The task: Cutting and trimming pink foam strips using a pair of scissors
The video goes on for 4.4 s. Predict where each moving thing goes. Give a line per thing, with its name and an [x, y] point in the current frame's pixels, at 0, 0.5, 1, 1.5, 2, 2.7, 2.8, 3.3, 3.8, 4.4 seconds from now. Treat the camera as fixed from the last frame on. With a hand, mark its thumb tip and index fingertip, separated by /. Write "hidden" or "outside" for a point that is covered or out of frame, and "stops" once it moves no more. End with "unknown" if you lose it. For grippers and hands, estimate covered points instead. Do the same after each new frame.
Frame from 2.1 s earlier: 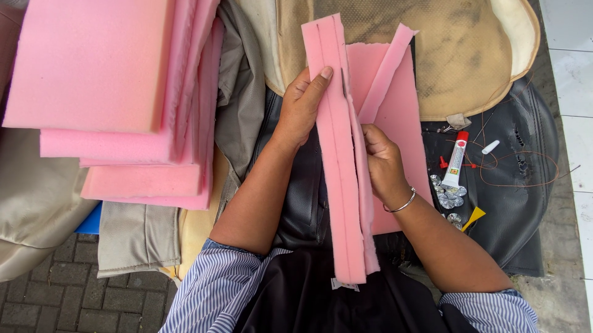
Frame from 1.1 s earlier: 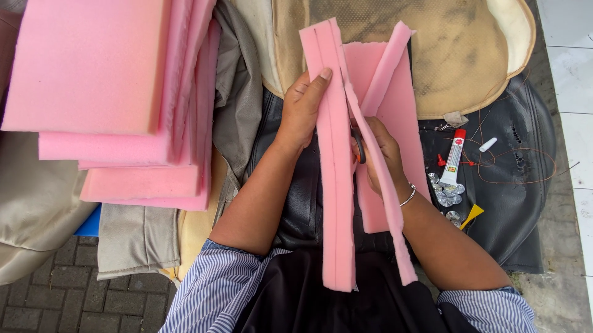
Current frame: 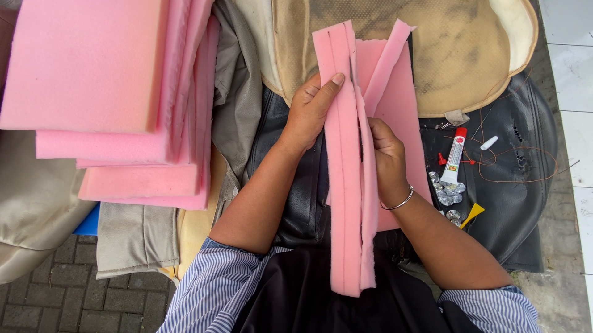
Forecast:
scissors with black and orange handles: [357, 100] [361, 116] [350, 114] [346, 105] [350, 104] [351, 115] [351, 114] [359, 115] [358, 112] [363, 108]
wide pink foam strip with marked line: [343, 159] [339, 169] [336, 177] [338, 179] [339, 182] [335, 181] [332, 180] [345, 188] [348, 188] [353, 194]
thin pink foam strip: [369, 166] [372, 171] [364, 175] [362, 175] [365, 178] [375, 177] [379, 177] [396, 189] [392, 190] [408, 194]
left hand: [338, 78]/[342, 85] [347, 88]/[351, 92] [324, 67]/[332, 73] [326, 67]/[331, 75] [332, 72]/[341, 76] [327, 70]/[333, 75] [323, 68]/[327, 78] [343, 78]/[347, 80] [346, 80]/[350, 81] [352, 88]/[356, 89]
right hand: [361, 136]/[356, 123] [357, 133]/[357, 120] [348, 141]/[347, 127] [349, 145]/[346, 127] [352, 139]/[349, 131] [350, 135]/[349, 112] [356, 137]/[351, 121] [358, 127]/[359, 119] [351, 126]/[356, 122] [365, 125]/[367, 118]

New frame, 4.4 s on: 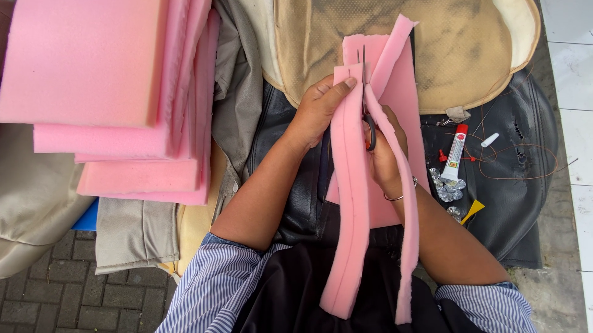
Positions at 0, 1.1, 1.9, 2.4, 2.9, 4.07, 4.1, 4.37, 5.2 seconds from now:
scissors with black and orange handles: [364, 104] [414, 76] [430, 71] [441, 74] [520, 56] [364, 101] [364, 101] [365, 103] [371, 97]
wide pink foam strip with marked line: [353, 190] [334, 80] [325, 53] [310, 40] [312, 32] [309, 35] [309, 35] [310, 37] [324, 36]
thin pink foam strip: [409, 190] [398, 115] [381, 92] [392, 115] [428, 116] [369, 139] stops
left hand: [353, 83]/[357, 84] [320, 65]/[304, 44] [321, 66]/[319, 44] [318, 62]/[315, 41] [324, 66]/[311, 34] [323, 66]/[301, 28] [323, 66]/[300, 28] [325, 66]/[303, 28] [340, 77]/[322, 48]
right hand: [366, 120]/[367, 114] [399, 95]/[414, 81] [426, 101]/[439, 71] [435, 103]/[454, 77] [500, 87]/[527, 53] [373, 124]/[372, 105] [372, 123]/[372, 105] [374, 124]/[373, 106] [377, 119]/[376, 97]

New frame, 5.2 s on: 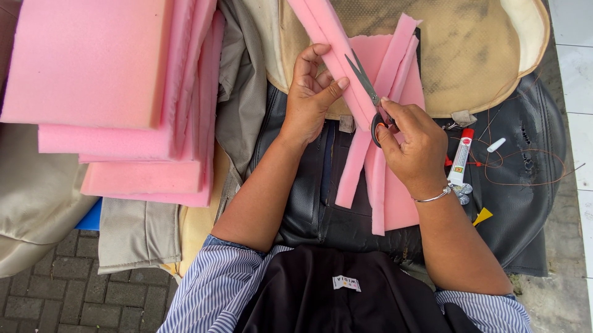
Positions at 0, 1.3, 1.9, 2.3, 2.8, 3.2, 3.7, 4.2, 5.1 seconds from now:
scissors with black and orange handles: [376, 101] [380, 96] [381, 95] [384, 94] [387, 94] [390, 95] [397, 90] stops
wide pink foam strip with marked line: [330, 39] [341, 41] [341, 40] [349, 42] [352, 43] [357, 44] [370, 52] [364, 63] [370, 66]
left hand: [345, 81]/[327, 51] [357, 91]/[340, 63] [357, 92]/[339, 62] [364, 100]/[350, 68] [367, 103]/[352, 72] [373, 107]/[361, 75] [380, 120]/[371, 87] [367, 103]/[361, 60] [373, 114]/[368, 70]
right hand: [382, 123]/[382, 102] [385, 121]/[390, 98] [388, 119]/[387, 100] [386, 119]/[391, 96] [392, 117]/[393, 97] [387, 119]/[395, 97] [397, 111]/[402, 94] [392, 121]/[399, 98] [396, 121]/[400, 99]

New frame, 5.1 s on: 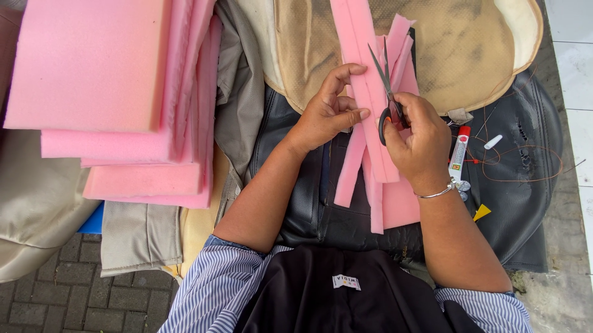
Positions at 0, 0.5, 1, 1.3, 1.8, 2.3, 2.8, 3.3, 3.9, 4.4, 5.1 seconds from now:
scissors with black and orange handles: [389, 93] [391, 91] [389, 87] [367, 83] [365, 83] [368, 81] [368, 82] [375, 75] [384, 67] [377, 71] [383, 68]
wide pink foam strip with marked line: [363, 67] [366, 70] [351, 69] [341, 65] [341, 64] [346, 69] [347, 70] [356, 75] [351, 72] [359, 76] [365, 80]
left hand: [367, 113]/[362, 71] [375, 122]/[369, 80] [347, 86]/[345, 61] [343, 85]/[334, 48] [342, 86]/[332, 50] [348, 91]/[340, 55] [346, 91]/[340, 55] [354, 99]/[351, 65] [347, 92]/[336, 49] [357, 101]/[352, 60] [360, 107]/[358, 65]
right hand: [390, 120]/[394, 99] [391, 115]/[396, 96] [393, 112]/[392, 94] [370, 104]/[373, 88] [371, 105]/[370, 87] [370, 104]/[374, 86] [374, 106]/[372, 87] [378, 98]/[379, 82] [384, 95]/[389, 78] [380, 96]/[380, 79] [381, 91]/[386, 76]

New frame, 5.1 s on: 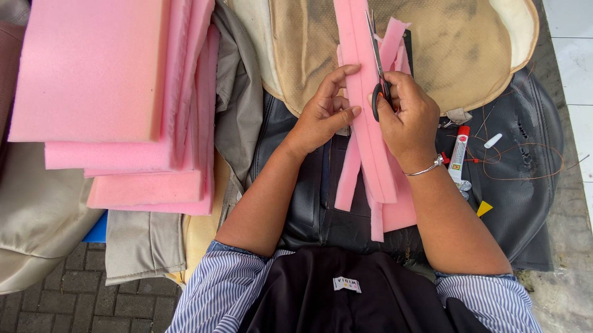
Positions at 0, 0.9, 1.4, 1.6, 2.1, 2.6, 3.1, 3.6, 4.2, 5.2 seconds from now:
scissors with black and orange handles: [380, 70] [379, 73] [349, 106] [334, 111] [332, 111] [334, 110] [351, 93] [375, 78] [340, 101] [341, 99]
wide pink foam strip with marked line: [363, 83] [362, 66] [291, 41] [279, 37] [301, 30] [299, 26] [309, 29] [216, 79] [216, 103] [222, 106]
left hand: [359, 109]/[356, 68] [356, 117]/[345, 55] [287, 59]/[280, 39] [298, 70]/[265, 33] [304, 68]/[292, 38] [310, 68]/[294, 40] [309, 73]/[284, 38] [343, 95]/[326, 71] [305, 66]/[294, 48] [319, 72]/[309, 69]
right hand: [379, 94]/[383, 78] [372, 93]/[373, 78] [355, 119]/[346, 115] [343, 131]/[334, 125] [338, 126]/[330, 122] [337, 125]/[330, 119] [351, 114]/[347, 100] [367, 100]/[374, 78] [345, 120]/[337, 112] [344, 119]/[337, 111]

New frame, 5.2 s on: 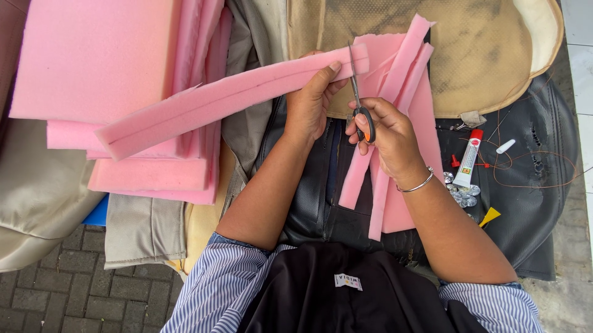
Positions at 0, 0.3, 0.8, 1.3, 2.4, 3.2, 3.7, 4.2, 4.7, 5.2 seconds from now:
wide pink foam strip with marked line: [233, 94] [237, 93] [232, 94] [234, 83] [230, 81] [240, 82] [245, 81] [239, 80] [241, 74] [247, 74]
small pink foam offcut: [361, 59] [366, 62] [361, 63] [375, 65] [375, 74] [375, 74] [375, 74] [375, 74] [375, 74] hidden
small pink foam offcut: hidden hidden hidden hidden hidden [360, 58] [365, 66] [359, 60] [377, 57] hidden
left hand: [336, 64]/[326, 61] [340, 67]/[331, 59] [327, 61]/[326, 52] [324, 71]/[323, 64] [320, 56]/[317, 55] [333, 65]/[323, 58] [340, 69]/[330, 64] [323, 60]/[337, 64] [325, 66]/[327, 65] [334, 65]/[327, 68]
right hand: [359, 115]/[351, 106] [360, 114]/[353, 104] [356, 116]/[352, 106] [369, 107]/[358, 103] [362, 116]/[353, 108] [354, 118]/[350, 108] [359, 115]/[353, 106] [357, 116]/[353, 110] [368, 108]/[358, 102] [369, 110]/[358, 103]

